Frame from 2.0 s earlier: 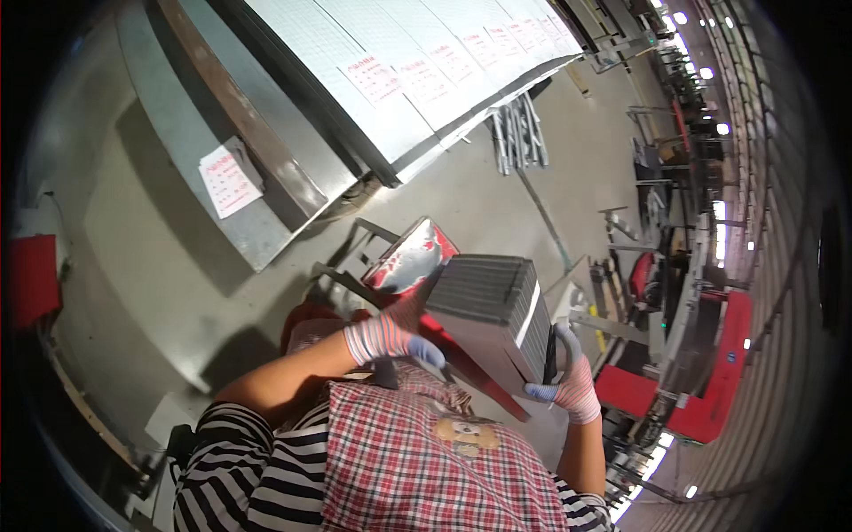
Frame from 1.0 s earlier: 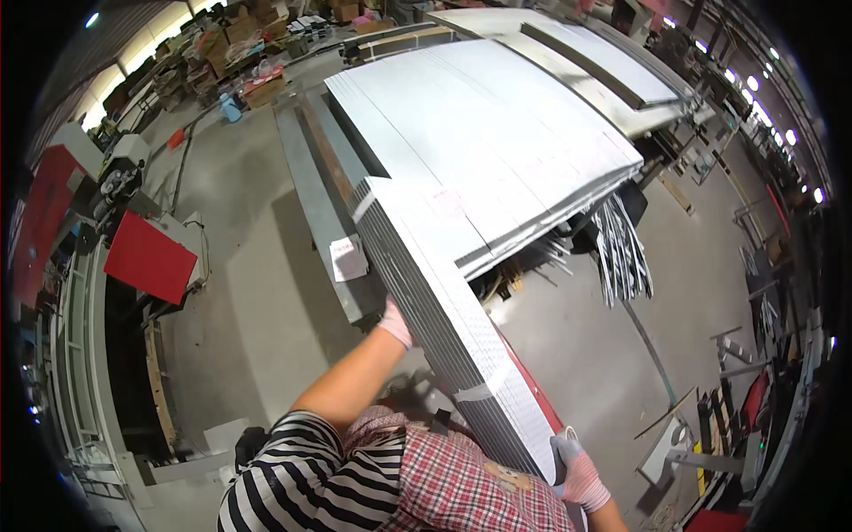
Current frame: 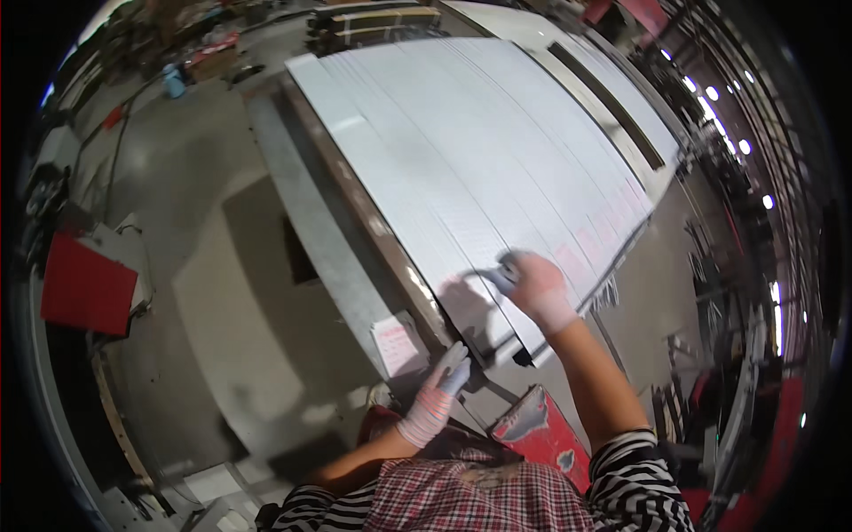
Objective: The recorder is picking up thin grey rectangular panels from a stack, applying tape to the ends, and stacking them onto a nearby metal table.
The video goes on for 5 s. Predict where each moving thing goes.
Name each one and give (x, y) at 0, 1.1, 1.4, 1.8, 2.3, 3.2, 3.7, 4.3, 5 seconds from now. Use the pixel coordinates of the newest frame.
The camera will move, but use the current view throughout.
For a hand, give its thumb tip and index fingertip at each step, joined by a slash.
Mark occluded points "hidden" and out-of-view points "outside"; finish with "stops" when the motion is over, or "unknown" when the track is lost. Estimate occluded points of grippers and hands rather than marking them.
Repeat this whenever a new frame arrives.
bundle of grey panels: (393, 206) (404, 170) stops
bundle of grey panels: (426, 186) (426, 186) (426, 186) (426, 186) (426, 186) (426, 186) (503, 291) (551, 305) (551, 305)
roll of white tape: (482, 285) (578, 426) (599, 430) (595, 428) (595, 428) (595, 428) (591, 428) (629, 401) (579, 344)
red-printed paper label: hidden (536, 252) (540, 261) (557, 277) (568, 270) (509, 311) (545, 370) (550, 361) (550, 361)
left hand: (460, 369)/(461, 348) (534, 260)/(523, 230) (540, 246)/(526, 239) (559, 285)/(558, 262) (560, 272)/(561, 262) (501, 317)/(506, 307) (533, 379)/(540, 368) (625, 418)/(632, 394) (549, 402)/(539, 414)
right hand: (490, 275)/(503, 262) (569, 448)/(572, 433) (575, 431)/(584, 418) (564, 396)/(567, 385) (549, 403)/(551, 389) (537, 339)/(517, 328) (582, 452)/(590, 430) (617, 428)/(623, 402) (587, 371)/(586, 365)

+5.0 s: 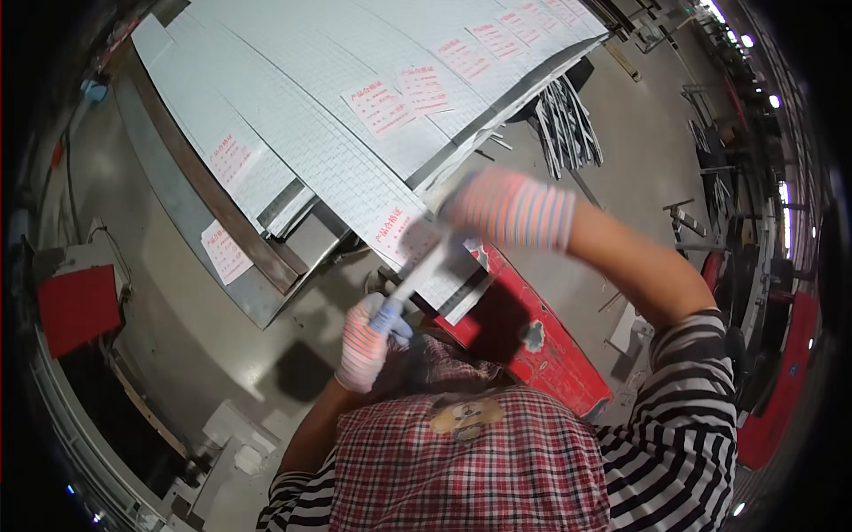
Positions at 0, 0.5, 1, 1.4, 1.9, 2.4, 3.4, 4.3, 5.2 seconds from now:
bundle of grey panels: (319, 166) (331, 146) (335, 151) (307, 130) (317, 144) (397, 226) (438, 266) (435, 255) (450, 265)
roll of white tape: (450, 202) (461, 229) (371, 316) (420, 245) (471, 202) (551, 328) (459, 206) (418, 258) (479, 205)
red-printed paper label: (401, 235) (401, 235) (401, 235) (401, 235) (413, 236) (542, 381) hidden hidden hidden
left hand: (402, 298)/(401, 314) (380, 248)/(390, 243) (387, 304)/(388, 298) (422, 268)/(403, 232) (426, 265)/(409, 244) (489, 355)/(475, 340) (417, 285)/(413, 281) (431, 282)/(407, 268) (423, 262)/(411, 254)
right hand: (467, 246)/(470, 235) (422, 301)/(426, 243) (424, 297)/(425, 247) (436, 262)/(422, 242) (471, 214)/(467, 208) (539, 322)/(535, 312) (467, 217)/(464, 201) (427, 284)/(447, 241) (476, 209)/(472, 202)

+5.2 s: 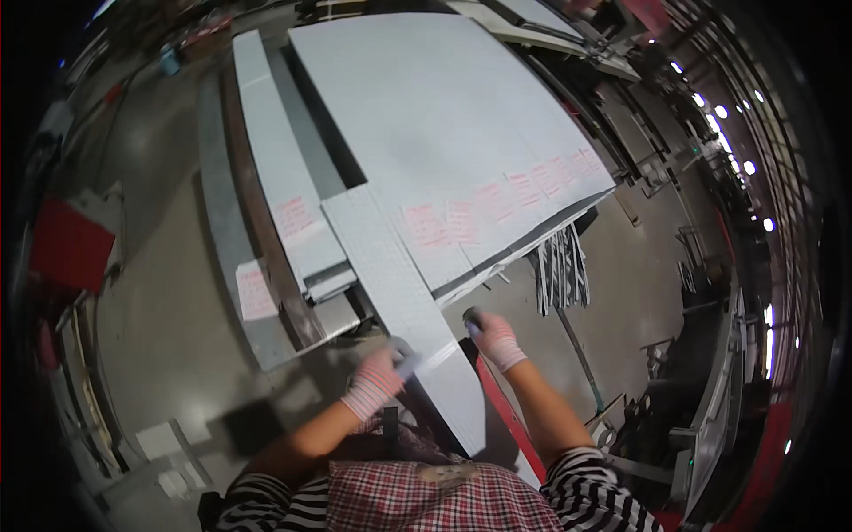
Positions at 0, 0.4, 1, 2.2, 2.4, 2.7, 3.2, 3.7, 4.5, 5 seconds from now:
bundle of grey panels: (439, 366) (480, 432) (464, 432) (474, 404) (481, 415) (475, 430) (488, 432) (516, 476) outside outside
roll of white tape: (473, 321) (494, 381) (455, 376) (377, 389) (370, 390) (438, 343) (483, 315) (491, 520) outside (410, 505)
left hand: (421, 357)/(410, 349) (446, 409)/(426, 396) (448, 398)/(429, 382) (405, 363)/(409, 359) (381, 399)/(378, 383) (421, 362)/(413, 328) (476, 386)/(467, 378) (461, 442)/(486, 411) outside (373, 525)/(356, 499)
right hand: (470, 324)/(467, 317) (485, 380)/(485, 372) (469, 400)/(437, 387) (426, 395)/(443, 350) (422, 391)/(439, 350) (447, 361)/(442, 342) (471, 324)/(470, 318) (480, 528)/(477, 513) outside (406, 502)/(379, 497)

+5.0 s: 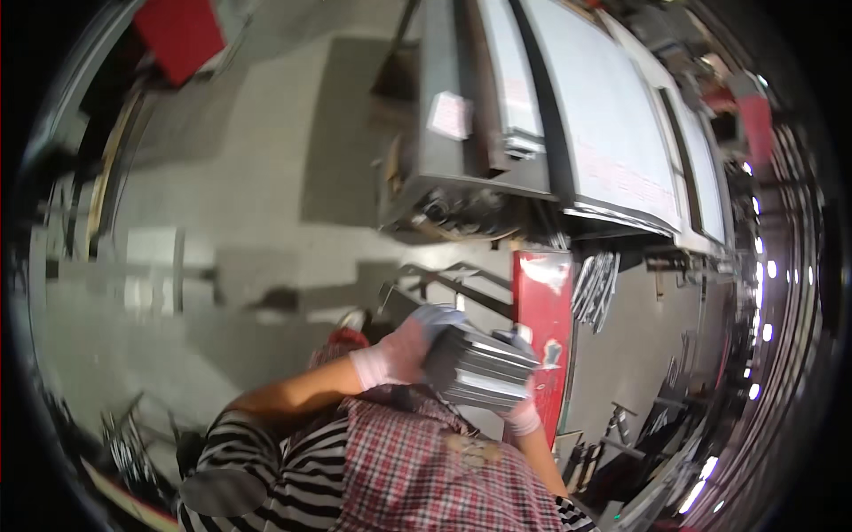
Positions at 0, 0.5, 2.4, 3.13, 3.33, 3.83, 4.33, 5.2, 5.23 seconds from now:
bundle of grey panels: (473, 362) (535, 387) (527, 43) stops
bundle of grey panels: (566, 100) (566, 100) (566, 100) (566, 100) (566, 100) (573, 150) (580, 165) (568, 155) (568, 155)
roll of white tape: (513, 346) (681, 376) (563, 351) (587, 261) (587, 276) (584, 318) (592, 318) (598, 235) (595, 237)
red-printed paper label: (584, 161) (584, 161) (584, 161) (581, 161) (571, 153) (575, 214) (591, 222) (582, 225) (582, 225)
left hand: (445, 370)/(463, 322) (468, 374)/(485, 322) (550, 273)/(544, 263) (571, 183)/(578, 170) (563, 173)/(568, 163) (567, 223)/(574, 223) (588, 251)/(593, 244) (555, 243)/(546, 253) (554, 245)/(542, 253)
right hand: (514, 337)/(478, 333) (683, 385)/(689, 372) (569, 341)/(561, 352) (557, 252)/(563, 252) (551, 243)/(546, 246) (578, 272)/(565, 270) (585, 334)/(584, 326) (597, 246)/(595, 246) (594, 245)/(591, 243)

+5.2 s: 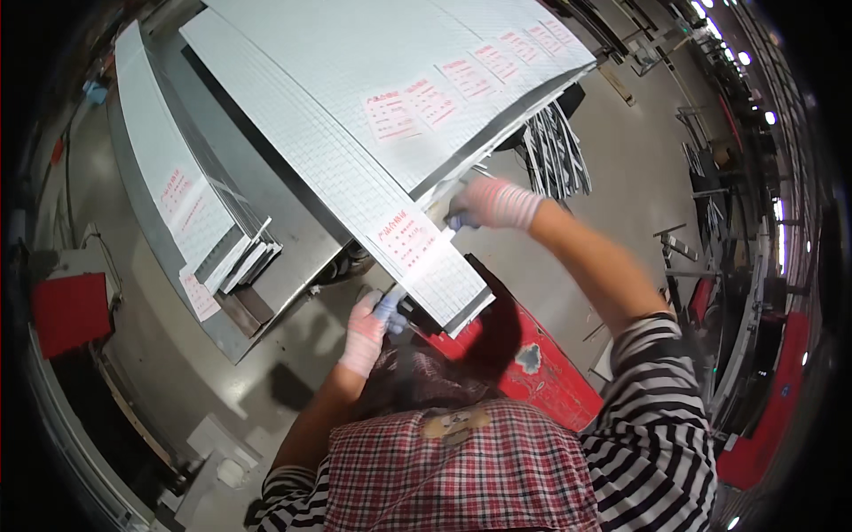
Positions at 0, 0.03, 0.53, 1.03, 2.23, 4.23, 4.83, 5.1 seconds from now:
bundle of grey panels: (326, 153) (326, 153) (316, 172) (297, 127) (314, 161) (393, 246) (384, 229) (392, 233)
roll of white tape: (453, 206) (450, 213) (455, 242) (394, 304) (466, 245) (369, 317) (447, 224) (456, 230)
red-printed paper label: (406, 241) (406, 241) (406, 241) (406, 241) (424, 262) hidden hidden hidden
left hand: (394, 292)/(396, 305) (396, 291)/(396, 300) (399, 280)/(403, 260) (405, 315)/(395, 298) (408, 269)/(389, 276) (369, 298)/(380, 288) (452, 272)/(421, 245) (450, 270)/(427, 243)
right hand: (461, 227)/(461, 220) (455, 229)/(454, 220) (418, 316)/(417, 269) (425, 304)/(432, 263) (466, 267)/(460, 253) (425, 315)/(433, 270) (451, 245)/(445, 233) (452, 242)/(453, 238)

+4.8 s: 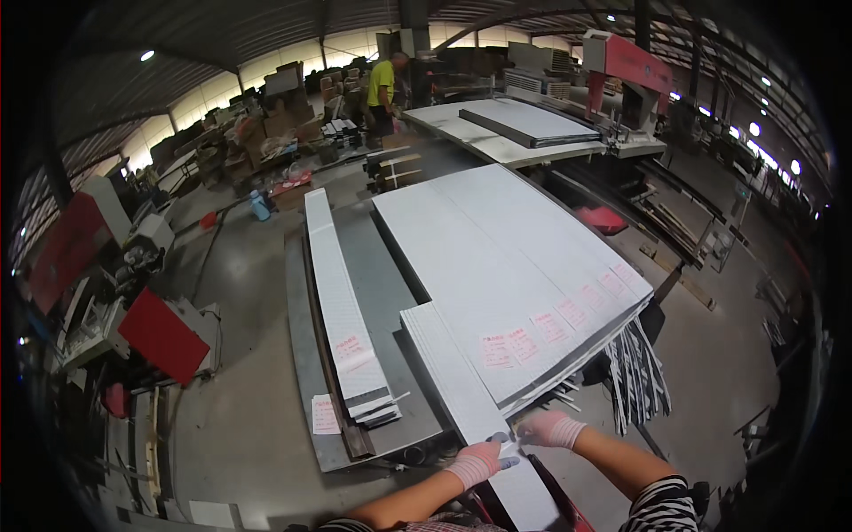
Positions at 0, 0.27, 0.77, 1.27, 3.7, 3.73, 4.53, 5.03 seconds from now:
bundle of grey panels: (479, 426) (484, 429) (499, 455) (544, 522) (536, 510) (534, 511) outside outside
roll of white tape: (524, 430) (531, 437) (538, 452) (559, 474) (532, 436) (538, 431) outside outside
left hand: (519, 461)/(502, 442) (518, 460)/(507, 441) (497, 475)/(484, 478) (517, 509)/(494, 502) (543, 485)/(536, 479) (545, 485)/(537, 479) outside outside
right hand: (524, 445)/(522, 436) (526, 445)/(528, 443) (532, 461)/(533, 452) (553, 476)/(547, 473) (532, 439)/(534, 438) (540, 436)/(544, 435) outside outside

